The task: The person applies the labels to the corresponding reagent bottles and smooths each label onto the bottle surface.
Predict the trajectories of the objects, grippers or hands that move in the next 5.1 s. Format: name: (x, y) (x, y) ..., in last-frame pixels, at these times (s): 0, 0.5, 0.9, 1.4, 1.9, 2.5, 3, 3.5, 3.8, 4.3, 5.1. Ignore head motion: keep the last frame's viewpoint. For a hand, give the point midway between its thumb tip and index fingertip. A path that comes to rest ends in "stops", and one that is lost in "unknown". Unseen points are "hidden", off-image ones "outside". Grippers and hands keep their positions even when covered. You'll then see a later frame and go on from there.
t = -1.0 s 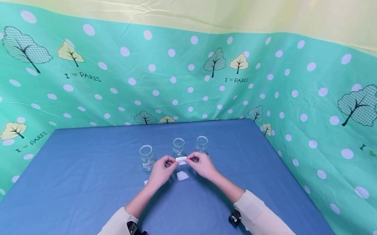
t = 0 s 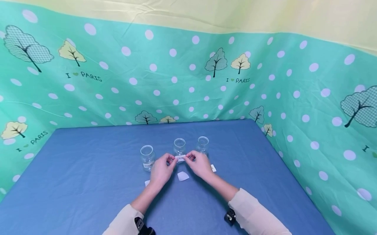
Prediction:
left hand: (173, 161) (172, 160) (171, 157) (171, 153) (170, 154) (169, 154) (170, 155) (171, 158) (178, 164) (198, 173) (205, 172)
right hand: (182, 159) (182, 158) (182, 154) (181, 153) (183, 153) (182, 154) (182, 154) (187, 159) (197, 161) (211, 167) (211, 169)

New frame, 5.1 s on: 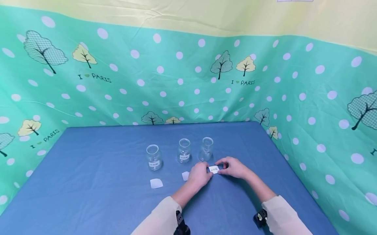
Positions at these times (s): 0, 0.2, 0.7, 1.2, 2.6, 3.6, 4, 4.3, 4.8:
white handwritten label: (214, 170) (214, 170) (214, 169) (214, 168) (210, 166) (206, 165) (205, 165) stops
left hand: (209, 172) (209, 172) (209, 172) (208, 170) (203, 172) (204, 168) stops
right hand: (216, 170) (215, 170) (215, 170) (215, 170) (209, 168) (205, 166) stops

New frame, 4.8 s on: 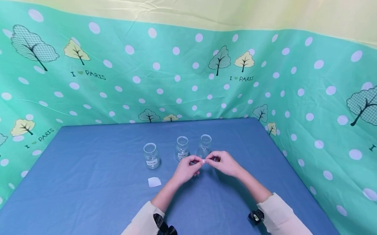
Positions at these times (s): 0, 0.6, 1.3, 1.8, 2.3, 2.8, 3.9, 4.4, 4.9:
white handwritten label: (204, 161) (206, 157) (213, 151) (217, 149) (217, 148) (217, 148) (215, 149) (215, 150) (213, 152)
white label backing paper: hidden (205, 161) (206, 159) (209, 163) (212, 167) (211, 169) (207, 172) stops
left hand: (202, 164) (201, 166) (201, 167) (207, 169) (210, 173) (206, 175) (199, 178) (201, 175) (201, 163)
right hand: (203, 162) (208, 157) (217, 150) (220, 148) (221, 148) (221, 148) (219, 149) (218, 150) (216, 152)

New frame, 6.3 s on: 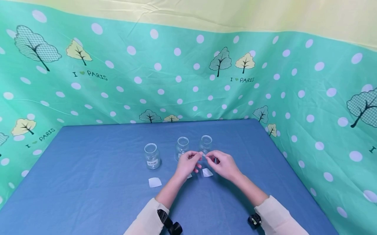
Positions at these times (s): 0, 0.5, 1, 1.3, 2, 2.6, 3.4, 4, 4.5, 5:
right hand: (204, 160) (204, 161) (210, 154) (210, 156) (211, 158) (212, 157) (210, 156) (210, 155) (210, 155) (209, 149)

